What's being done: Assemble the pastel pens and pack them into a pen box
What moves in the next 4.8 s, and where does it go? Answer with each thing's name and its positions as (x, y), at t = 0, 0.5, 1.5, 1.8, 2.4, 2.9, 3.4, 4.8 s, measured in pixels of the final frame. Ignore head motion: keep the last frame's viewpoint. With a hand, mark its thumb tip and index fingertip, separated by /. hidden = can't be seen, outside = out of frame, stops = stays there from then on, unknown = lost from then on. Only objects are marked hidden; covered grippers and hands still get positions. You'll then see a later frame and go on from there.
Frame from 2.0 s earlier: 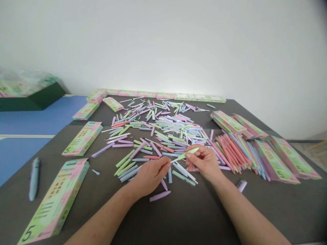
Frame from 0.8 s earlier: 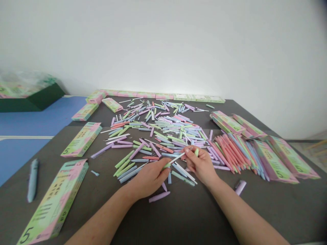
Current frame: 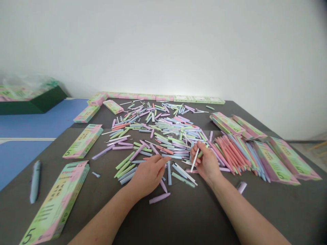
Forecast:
green pen front barrel: (163, 160) (159, 156) (169, 159) (169, 159) (166, 160) (156, 153) (155, 158) (161, 170)
green pen rear barrel: (200, 153) (204, 148) (186, 156) (186, 157) (182, 161) (183, 162) (184, 162) (188, 164)
white pen refill: (195, 160) (197, 162) (197, 180) (196, 180) (196, 183) (196, 184) (198, 184) (198, 189)
left hand: (163, 166)/(172, 158) (158, 159)/(162, 153) (165, 157)/(170, 158) (164, 157)/(172, 158) (161, 157)/(169, 157) (148, 147)/(156, 149) (158, 152)/(157, 152) (169, 164)/(168, 164)
right hand: (198, 141)/(197, 150) (195, 142)/(195, 152) (175, 157)/(176, 161) (175, 157)/(174, 162) (172, 164)/(170, 165) (172, 167)/(172, 166) stops

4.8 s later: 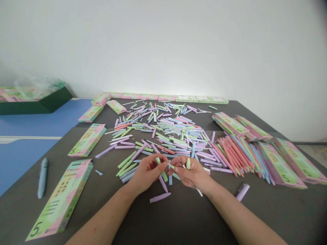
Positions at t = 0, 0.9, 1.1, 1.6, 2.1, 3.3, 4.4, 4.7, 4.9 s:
green pen front barrel: (162, 169) (170, 172) (171, 171) (176, 175) (175, 158) (171, 152) (165, 157) stops
left hand: (170, 164)/(169, 164) (172, 174)/(181, 161) (172, 175)/(182, 160) (176, 177)/(183, 168) (171, 146)/(174, 145) (167, 145)/(165, 145) (162, 151)/(158, 147) stops
right hand: (174, 168)/(171, 167) (176, 166)/(173, 166) (176, 165)/(174, 166) (176, 165)/(174, 165) (178, 161)/(177, 162) (179, 159)/(178, 161) (176, 163)/(173, 162) stops

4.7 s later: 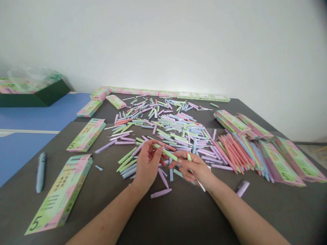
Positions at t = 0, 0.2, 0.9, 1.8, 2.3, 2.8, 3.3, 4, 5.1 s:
green pen front barrel: (168, 153) (168, 153) (168, 152) (166, 150) (165, 149) (166, 148) (167, 149) (170, 150) (175, 155)
green pen rear barrel: (190, 158) (188, 158) (189, 156) (203, 154) (201, 155) (199, 156) (199, 156) (200, 155) (201, 153)
white pen refill: (199, 182) (199, 183) (199, 181) (189, 149) (186, 148) (184, 147) (184, 148) (187, 147) (187, 150)
left hand: (164, 148)/(160, 144) (164, 149)/(160, 145) (165, 148)/(160, 147) (163, 147)/(157, 145) (162, 146)/(156, 145) (161, 146)/(156, 145) (163, 147)/(157, 147) (168, 152)/(163, 148) (171, 161)/(175, 159)
right hand: (178, 161)/(173, 158) (178, 160)/(173, 157) (180, 154)/(176, 157) (201, 140)/(197, 147) (197, 142)/(191, 146) (192, 145)/(186, 146) (191, 145)/(187, 147) (193, 143)/(190, 146) (193, 143)/(190, 149)

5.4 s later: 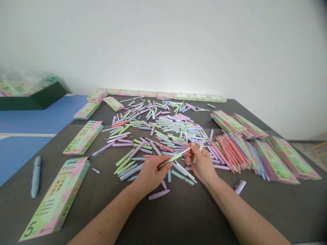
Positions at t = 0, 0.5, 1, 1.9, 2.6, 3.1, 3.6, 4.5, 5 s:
green pen rear barrel: (198, 154) (196, 155) (197, 154) (191, 156) (200, 146) (196, 146) (195, 146) (183, 153) (184, 154)
white pen refill: (186, 150) (184, 152) (184, 152) (178, 156) (178, 155) (178, 156) (178, 157) (174, 160) hidden
left hand: (170, 164)/(175, 160) (171, 164)/(176, 159) (171, 163)/(175, 161) (172, 166)/(176, 159) (171, 163)/(175, 162) (171, 165)/(174, 166) (171, 165)/(174, 166) (171, 167)/(175, 164) (170, 167)/(173, 168)
right hand: (191, 143)/(188, 150) (189, 144)/(186, 153) (189, 144)/(186, 152) (184, 147)/(180, 154) (205, 137)/(203, 144) (203, 137)/(198, 146) (201, 138)/(196, 146) (184, 150)/(182, 153) (180, 155)/(177, 155)

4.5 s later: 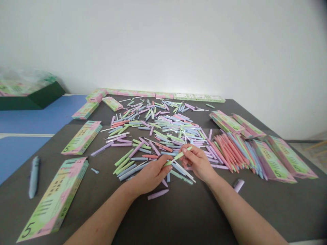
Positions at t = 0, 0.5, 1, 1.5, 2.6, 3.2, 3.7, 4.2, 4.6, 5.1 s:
green pen front barrel: (168, 163) (171, 161) (172, 161) (168, 160) (170, 160) (168, 158) (164, 157) (165, 157) (165, 158) (165, 160)
green pen rear barrel: (182, 153) (183, 154) (182, 154) (183, 153) (181, 156) (181, 154) (201, 143) (191, 148) (197, 145) (184, 156)
white pen refill: (173, 160) hidden hidden hidden hidden hidden (172, 153) (173, 153) (178, 151) (182, 172)
left hand: (170, 167)/(174, 164) (170, 167)/(172, 168) (169, 167)/(170, 166) (167, 163)/(170, 161) (165, 163)/(167, 163) (164, 161)/(169, 157) (162, 159)/(167, 156) (164, 159)/(168, 157) (166, 162)/(170, 156) (166, 164)/(167, 162)
right hand: (183, 150)/(181, 153) (179, 154)/(176, 155) (178, 154)/(176, 156) (183, 152)/(180, 151) (176, 160)/(179, 158) (179, 155)/(179, 154) (204, 138)/(202, 142) (184, 150)/(182, 148) (190, 143)/(190, 145) (179, 151)/(177, 154)

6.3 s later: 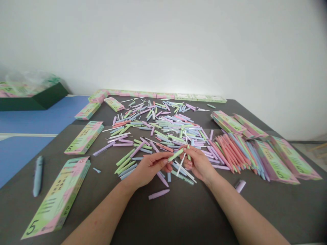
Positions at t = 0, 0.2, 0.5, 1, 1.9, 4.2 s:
green pen front barrel: (175, 155) (175, 155) (172, 156) (167, 154) (160, 149) hidden
green pen rear barrel: (189, 152) (188, 153) (184, 158) (182, 161) (182, 161) (183, 167)
white pen refill: (181, 165) (180, 165) (177, 170) (177, 173) (177, 178) (174, 182)
left hand: (170, 162)/(174, 156) (169, 160)/(174, 155) (170, 163)/(174, 155) (165, 157)/(168, 151) (154, 146)/(156, 145) unknown
right hand: (183, 149)/(183, 150) (182, 150)/(182, 151) (178, 154)/(177, 154) (176, 156)/(174, 157) (174, 160)/(174, 159) (174, 161)/(172, 161)

